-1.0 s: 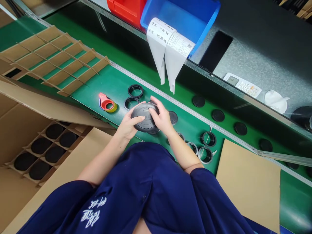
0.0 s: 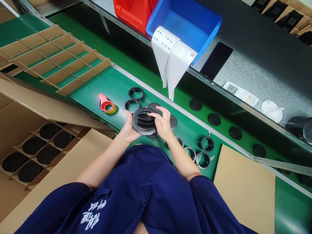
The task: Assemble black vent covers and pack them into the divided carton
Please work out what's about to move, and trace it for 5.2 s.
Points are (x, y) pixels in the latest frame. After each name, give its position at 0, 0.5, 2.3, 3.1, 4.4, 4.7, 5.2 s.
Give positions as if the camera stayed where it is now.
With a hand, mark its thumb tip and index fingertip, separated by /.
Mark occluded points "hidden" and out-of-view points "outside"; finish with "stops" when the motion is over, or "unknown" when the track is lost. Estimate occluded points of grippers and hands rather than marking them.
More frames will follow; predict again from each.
black louvered vent cover: (146, 121) (144, 122) (141, 90) (136, 89) (136, 89) (136, 89) (134, 91)
black louvered vent cover: (196, 104) (196, 104) (190, 98) (159, 117) (123, 100) (122, 101) (128, 106)
left hand: (128, 109)/(149, 112) (124, 108)/(145, 110) (145, 81)/(142, 76) (145, 108)/(158, 109) (112, 115)/(118, 116) (116, 105)/(114, 103) (137, 114)/(135, 101)
right hand: (155, 117)/(148, 115) (161, 110)/(147, 110) (192, 98)/(192, 99) (165, 117)/(159, 113) (124, 113)/(126, 98) (124, 108)/(127, 97) (134, 96)/(135, 84)

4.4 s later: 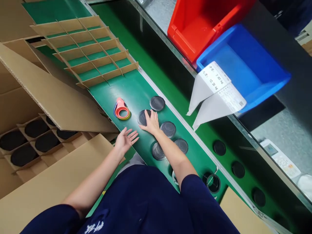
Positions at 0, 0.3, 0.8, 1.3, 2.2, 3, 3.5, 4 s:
black louvered vent cover: (157, 103) (157, 103) (155, 104) (147, 120) (75, 123) (75, 126) hidden hidden
black louvered vent cover: (145, 118) (143, 117) (146, 121) (115, 162) outside (13, 175) hidden hidden
left hand: (128, 128)/(133, 130) (136, 120)/(134, 116) (151, 130)/(153, 115) (125, 169)/(114, 149) outside (38, 170)/(21, 169) unknown
right hand: (139, 128)/(146, 112) (142, 121)/(147, 110) (154, 110)/(159, 97) (140, 130)/(150, 114) (67, 131)/(72, 115) (67, 130)/(71, 120) (57, 159)/(61, 154) (150, 162)/(158, 142)

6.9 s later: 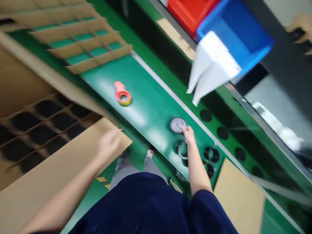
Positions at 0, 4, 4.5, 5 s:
flat cardboard sheet: (239, 198) outside hidden outside
right hand: (180, 125)/(185, 132) (28, 164)/(25, 150) unknown

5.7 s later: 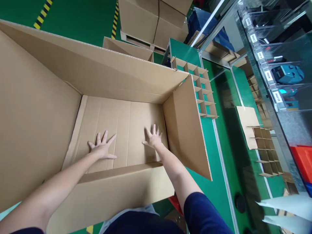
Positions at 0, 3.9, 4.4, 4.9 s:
flat cardboard sheet: (122, 133) (110, 154) stops
cardboard divider grid: (200, 88) outside (95, 133) (122, 132)
right hand: (143, 143)/(148, 128) (179, 203)/(176, 196) (172, 149)/(169, 150) (164, 144)/(163, 143)

